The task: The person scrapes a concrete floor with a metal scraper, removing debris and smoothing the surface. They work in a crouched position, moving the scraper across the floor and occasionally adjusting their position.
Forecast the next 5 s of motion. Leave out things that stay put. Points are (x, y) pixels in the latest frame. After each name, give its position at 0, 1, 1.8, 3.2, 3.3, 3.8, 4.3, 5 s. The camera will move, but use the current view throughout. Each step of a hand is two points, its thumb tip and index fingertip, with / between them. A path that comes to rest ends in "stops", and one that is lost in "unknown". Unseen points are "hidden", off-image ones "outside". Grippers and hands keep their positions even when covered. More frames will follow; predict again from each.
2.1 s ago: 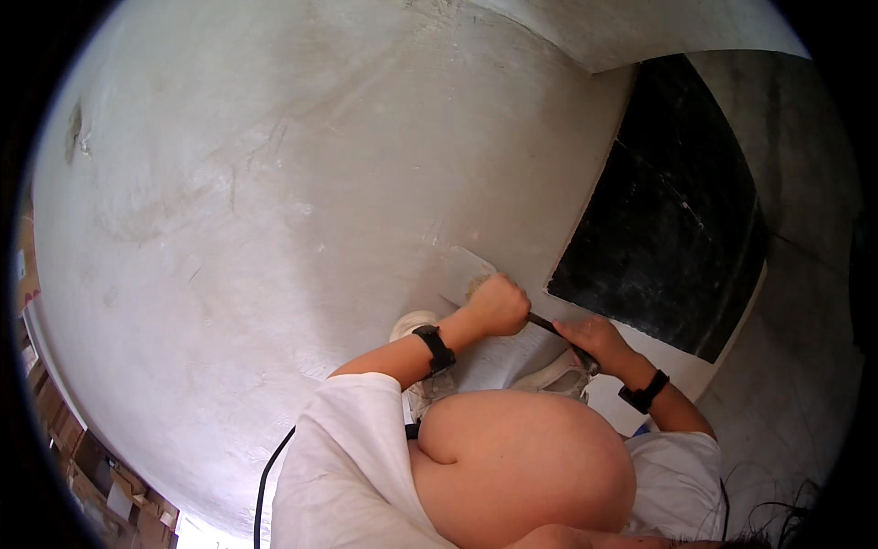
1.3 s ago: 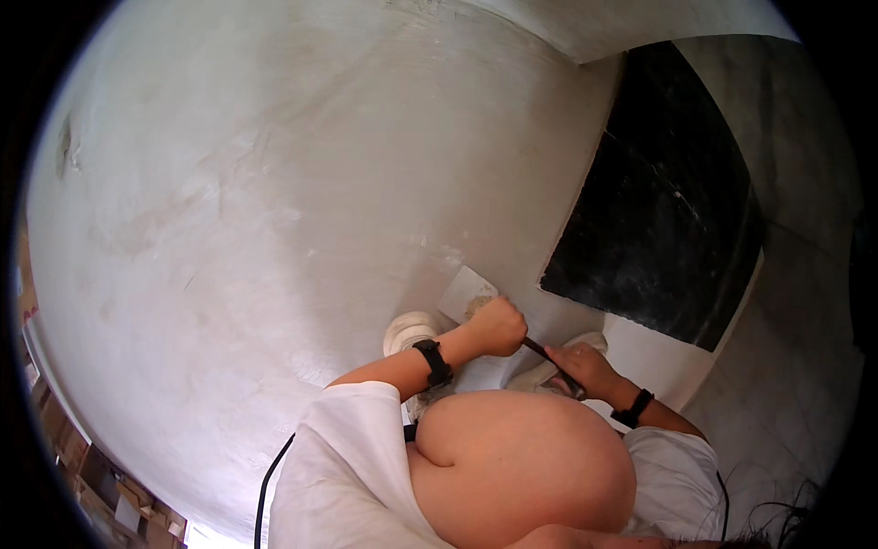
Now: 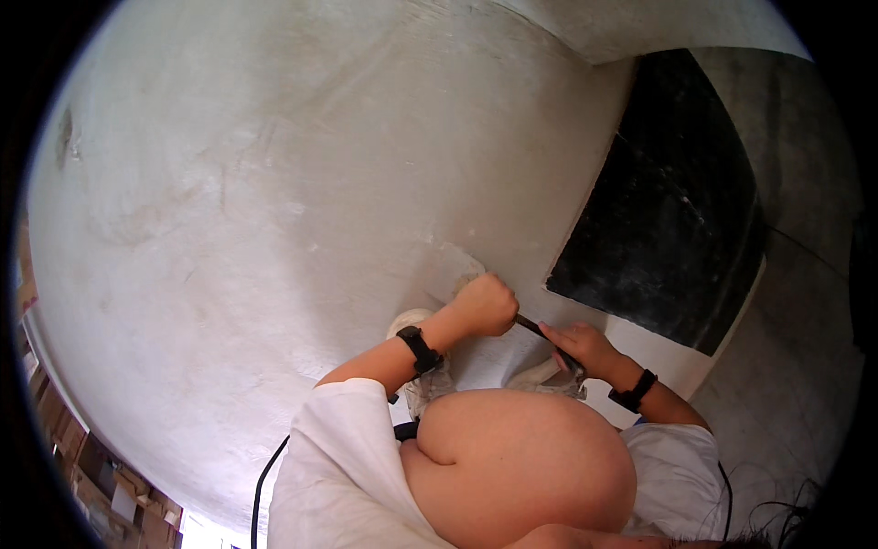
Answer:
long-handled metal scraper: (519, 318) (537, 332) (531, 318) (530, 333) (530, 334) (531, 330) (523, 317) (534, 329)
left hand: (506, 321)/(496, 314) (526, 331)/(517, 325) (519, 317)/(511, 311) (517, 332)/(509, 328) (518, 332)/(509, 328) unknown
right hand: (558, 358)/(543, 326) (571, 370)/(562, 340) (570, 353)/(556, 325) (569, 370)/(555, 340) (569, 370)/(555, 340) (573, 362)/(557, 336) (569, 349)/(551, 322) (576, 364)/(563, 336)

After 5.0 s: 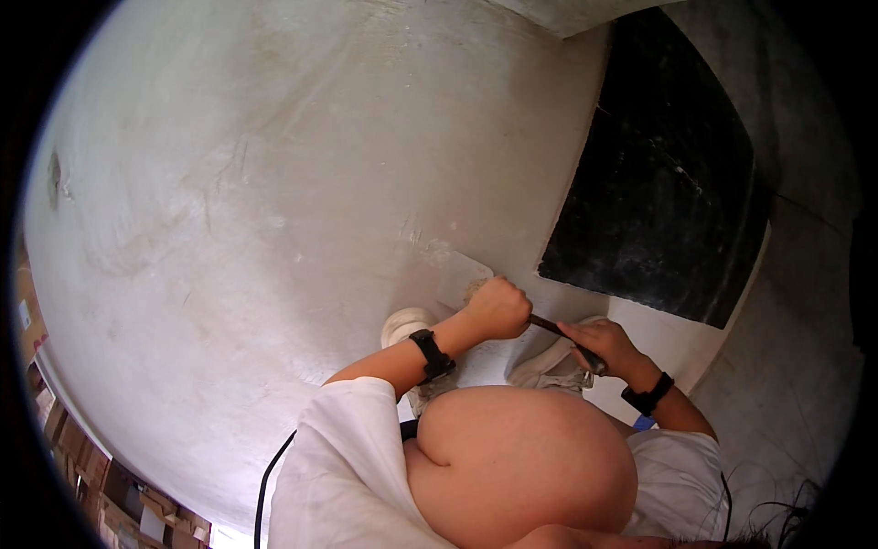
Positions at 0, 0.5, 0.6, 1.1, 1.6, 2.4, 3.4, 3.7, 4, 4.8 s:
long-handled metal scraper: (531, 318) (525, 307) (518, 301) (523, 317) (525, 316) (510, 306) (515, 324) (506, 312) (511, 314) (532, 304)
left hand: (520, 319)/(508, 313) (516, 311)/(504, 303) (509, 305)/(497, 298) (509, 318)/(498, 312) (513, 318)/(502, 312) (498, 308)/(487, 302) (503, 324)/(493, 319) (492, 316)/(482, 308) (497, 315)/(487, 307) (521, 307)/(510, 299)
right hand: (577, 351)/(560, 324) (581, 342)/(557, 313) (576, 338)/(552, 309) (567, 349)/(553, 322) (573, 349)/(555, 323) (558, 344)/(544, 313) (560, 357)/(538, 332) (557, 351)/(530, 323) (559, 345)/(535, 322) (582, 341)/(558, 314)

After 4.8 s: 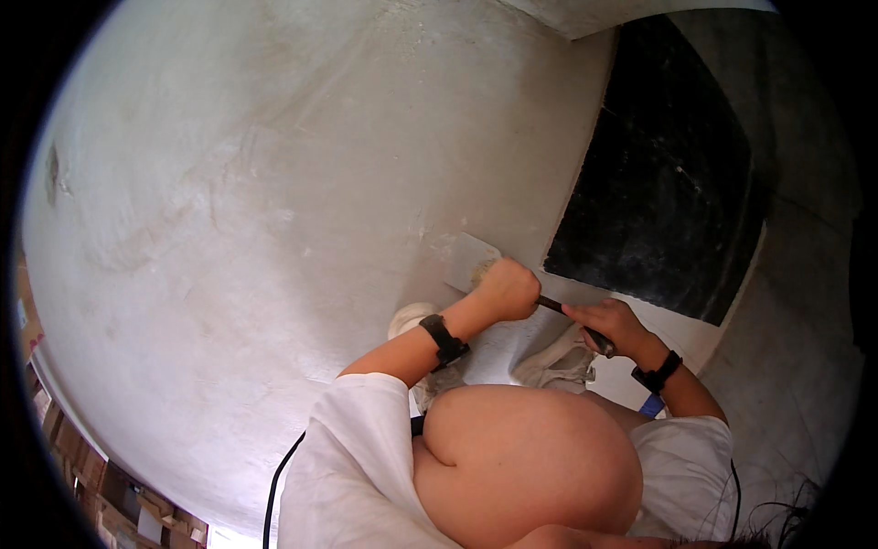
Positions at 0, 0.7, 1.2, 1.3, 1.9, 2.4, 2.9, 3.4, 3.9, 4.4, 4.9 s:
long-handled metal scraper: (539, 299) (528, 324) (521, 317) (519, 320) (510, 305) (520, 310) (511, 303) (520, 319) (518, 316) (513, 309) (509, 307)
left hand: (528, 302)/(517, 294) (513, 324)/(505, 319) (509, 319)/(497, 313) (509, 322)/(496, 315) (496, 309)/(486, 302) (507, 310)/(497, 305) (498, 308)/(489, 300) (509, 319)/(499, 315) (507, 318)/(497, 312) (501, 310)/(490, 304) (498, 308)/(488, 301)
right hand: (588, 335)/(565, 308) (569, 353)/(552, 329) (570, 348)/(548, 322) (566, 351)/(545, 326) (561, 343)/(542, 317) (570, 345)/(547, 317) (565, 342)/(540, 314) (569, 358)/(549, 327) (571, 350)/(547, 323) (572, 343)/(542, 318) (566, 340)/(538, 317)

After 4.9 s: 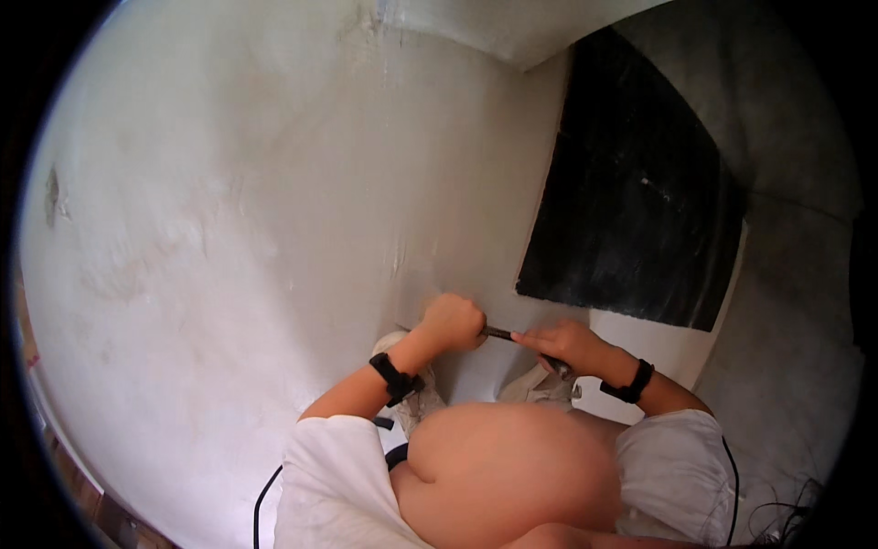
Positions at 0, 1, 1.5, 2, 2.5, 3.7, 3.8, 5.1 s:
long-handled metal scraper: (487, 331) (462, 292) (471, 309) (472, 333) (494, 325) (478, 310) (480, 310) (470, 307)
left hand: (477, 334)/(466, 328) (471, 285)/(461, 281) (460, 314)/(445, 309) (456, 338)/(459, 329) (483, 328)/(487, 317) (470, 316)/(472, 300) (471, 317)/(472, 300) (460, 307)/(462, 294)
right hand: (547, 356)/(514, 336) (527, 321)/(483, 305) (528, 339)/(493, 329) (524, 374)/(511, 355) (534, 367)/(524, 333) (530, 352)/(514, 321) stops

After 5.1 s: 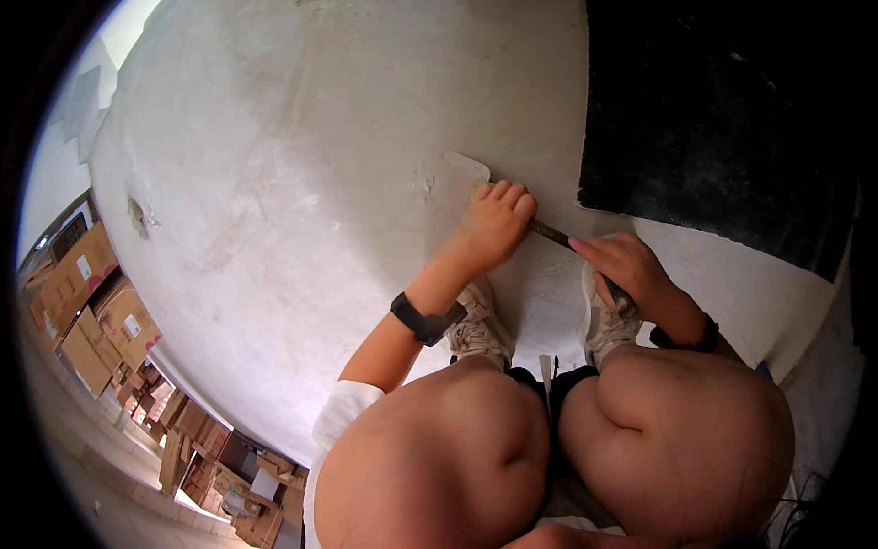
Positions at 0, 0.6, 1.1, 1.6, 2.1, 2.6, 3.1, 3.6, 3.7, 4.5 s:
long-handled metal scraper: (534, 226) (519, 205) (468, 275) (446, 297) (453, 221) (440, 234) (456, 244) (442, 232) (441, 231) (400, 228)
left hand: (528, 226)/(528, 212) (508, 205)/(509, 194) (456, 281)/(461, 270) (449, 304)/(442, 294) (466, 226)/(451, 218) (447, 238)/(437, 230) (466, 253)/(446, 243) (451, 239)/(433, 232) (451, 235)/(434, 229) (413, 230)/(399, 225)
right hand: (603, 283)/(580, 243) (595, 261)/(561, 221) (545, 298)/(515, 289) (515, 295)/(487, 291) (520, 259)/(491, 247) (498, 263)/(436, 248) (523, 269)/(467, 247) (505, 249)/(448, 231) (507, 253)/(448, 235) (478, 255)/(411, 230)

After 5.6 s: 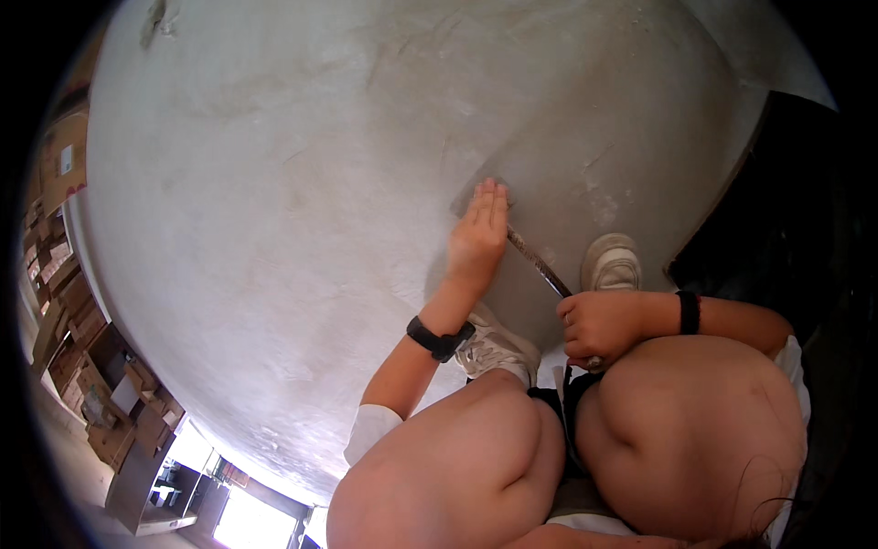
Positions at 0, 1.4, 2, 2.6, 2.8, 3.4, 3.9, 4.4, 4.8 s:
long-handled metal scraper: (525, 251) (506, 191) (554, 203) (513, 153) (539, 195) (540, 191) (542, 196) (536, 206) (525, 182)
left hand: (492, 217)/(501, 187) (464, 151)/(467, 131) (508, 168)/(513, 144) (463, 120)/(471, 104) (491, 162)/(496, 132) (485, 164)/(495, 127) (489, 171)/(497, 133) (481, 183)/(485, 149) (466, 151)/(466, 116)
right hand: (582, 362)/(586, 350) (555, 304)/(573, 297) (609, 295)/(635, 297) (562, 250)/(591, 250) (590, 296)/(614, 296) (589, 292)/(616, 293) (597, 303)/(619, 302) (596, 305)/(618, 302) (581, 279)/(601, 273)

